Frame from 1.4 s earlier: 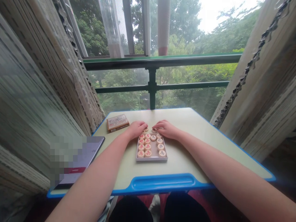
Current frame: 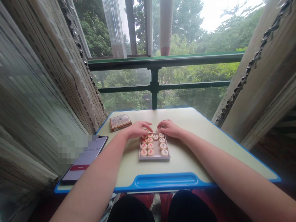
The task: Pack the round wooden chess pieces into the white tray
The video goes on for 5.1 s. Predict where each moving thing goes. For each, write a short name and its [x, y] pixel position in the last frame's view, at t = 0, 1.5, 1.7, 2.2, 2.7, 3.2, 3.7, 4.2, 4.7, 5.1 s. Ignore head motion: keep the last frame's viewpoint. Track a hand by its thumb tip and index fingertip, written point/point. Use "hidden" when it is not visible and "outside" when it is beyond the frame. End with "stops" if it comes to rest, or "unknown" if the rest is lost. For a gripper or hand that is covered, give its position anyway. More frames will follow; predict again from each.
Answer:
round wooden chess piece: [157, 131] [157, 130] [157, 131] [157, 131] [157, 130] [157, 129] [155, 124] stops
left hand: [148, 134]/[153, 133] [151, 134]/[151, 133] [151, 134]/[151, 134] [151, 133]/[151, 133] [150, 133]/[151, 134] [151, 133]/[151, 133] [154, 127]/[152, 126] [154, 125]/[154, 125] [155, 124]/[154, 125] [154, 123]/[154, 125]
right hand: [159, 130]/[158, 129] [158, 130]/[158, 129] [158, 130]/[158, 128] [158, 130]/[158, 128] [159, 130]/[158, 128] [158, 128]/[159, 126] [157, 125]/[154, 122] [157, 126]/[157, 121] [156, 125]/[154, 119] [155, 127]/[158, 124]

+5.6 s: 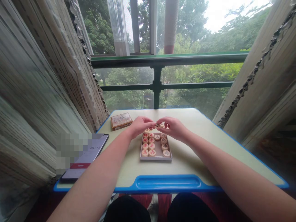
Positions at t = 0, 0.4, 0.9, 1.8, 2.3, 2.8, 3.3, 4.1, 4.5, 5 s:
round wooden chess piece: [158, 125] [157, 135] stops
round wooden chess piece: hidden hidden hidden hidden hidden [146, 128] [146, 128] [144, 127] [144, 125] [153, 122]
left hand: [157, 124]/[156, 125] [155, 126]/[154, 128] [156, 126]/[155, 128] [157, 126]/[153, 128] [154, 126]/[152, 128] [145, 129]/[152, 125] [143, 129]/[151, 124] [146, 127]/[145, 127] [145, 127]/[145, 123] [153, 122]/[150, 113]
right hand: [158, 128]/[157, 125] [157, 134]/[158, 131] [157, 137]/[156, 133] [158, 137]/[156, 134] [159, 134]/[156, 133] [166, 127]/[165, 123] [165, 124]/[161, 124] [163, 126]/[161, 126] [163, 127]/[161, 126] [158, 127]/[155, 121]

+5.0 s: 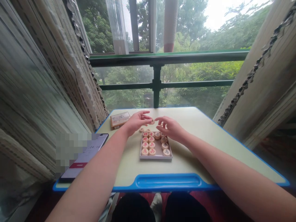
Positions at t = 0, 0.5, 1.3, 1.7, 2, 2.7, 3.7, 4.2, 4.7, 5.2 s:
round wooden chess piece: [152, 122] [154, 124] [156, 123] [157, 125] [157, 124] [157, 136] [157, 139] stops
left hand: [152, 121]/[150, 113] [154, 123]/[155, 116] [154, 121]/[154, 120] [155, 124]/[154, 123] [155, 124]/[155, 123] [153, 117]/[152, 122] [146, 108]/[147, 115] stops
right hand: [158, 126]/[155, 121] [155, 126]/[156, 124] [157, 125]/[158, 122] [156, 128]/[158, 124] [156, 129]/[157, 123] [158, 139]/[158, 136] [157, 141]/[157, 138] [158, 141]/[156, 142] [155, 141]/[156, 142] [159, 143]/[156, 142]

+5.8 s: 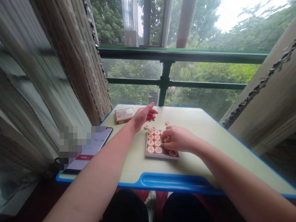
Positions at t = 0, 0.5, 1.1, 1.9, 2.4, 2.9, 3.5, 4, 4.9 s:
left hand: [154, 102]/[157, 113] [147, 97]/[158, 112] [144, 95]/[159, 113] [148, 97]/[160, 114] [151, 99]/[160, 114] [157, 106]/[159, 115] [158, 108]/[159, 115] [158, 109]/[159, 116] [157, 117]/[159, 118]
right hand: [165, 143]/[164, 142] [165, 144]/[164, 141] [166, 143]/[165, 141] [165, 142]/[164, 140] [166, 141]/[163, 140] [173, 125]/[170, 123] [164, 140]/[165, 139] [165, 141]/[164, 141] [176, 130]/[173, 128]

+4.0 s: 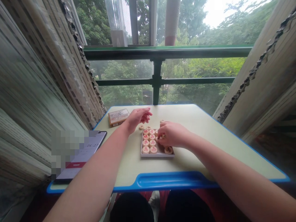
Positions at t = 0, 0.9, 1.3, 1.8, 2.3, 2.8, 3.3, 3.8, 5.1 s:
round wooden chess piece: hidden [170, 126] [170, 126] [162, 116] [159, 119] [159, 119] [160, 132] [158, 136] [159, 137]
left hand: [151, 108]/[152, 115] [150, 116]/[152, 118] [152, 119]/[152, 121] [156, 117]/[156, 120] [158, 119]/[159, 119] [157, 122]/[158, 120] [152, 114]/[152, 115] [154, 115]/[153, 117] [147, 126]/[149, 126]
right hand: [160, 140]/[160, 140] [171, 127]/[168, 126] [169, 128]/[168, 127] [162, 118]/[161, 117] [160, 122]/[157, 116] [160, 122]/[158, 118] [161, 135]/[160, 131] [161, 139]/[160, 136] [169, 126]/[163, 123]

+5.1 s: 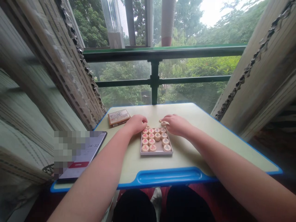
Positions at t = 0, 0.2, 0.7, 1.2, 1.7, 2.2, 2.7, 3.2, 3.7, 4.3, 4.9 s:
round wooden chess piece: [164, 124] [164, 124] [166, 124] [168, 124] [169, 118] [168, 120] [162, 122] [160, 121] [159, 127] [168, 120] [172, 118]
left hand: [146, 125]/[148, 125] [148, 125]/[149, 125] [150, 127]/[150, 126] [147, 126]/[149, 124] [146, 126]/[148, 125] [147, 125]/[148, 124] [146, 125]/[148, 124] [146, 125]/[148, 124] [146, 126]/[148, 125] [145, 116]/[147, 116] [147, 118]/[147, 119]
right hand: [167, 125]/[162, 122] [167, 125]/[164, 126] [166, 126]/[164, 125] [169, 126]/[167, 126] [169, 119]/[166, 118] [167, 122]/[165, 122] [161, 126]/[159, 121] [160, 123]/[155, 120] [158, 131]/[159, 126] [169, 123]/[166, 123] [171, 120]/[169, 120]

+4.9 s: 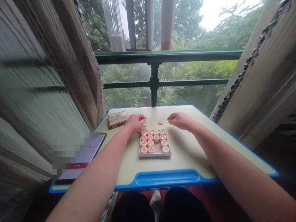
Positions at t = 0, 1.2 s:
round wooden chess piece: [171, 120] [156, 119]
left hand: [146, 120]/[147, 121] [157, 121]/[158, 116]
right hand: [170, 123]/[168, 122] [158, 119]/[157, 118]

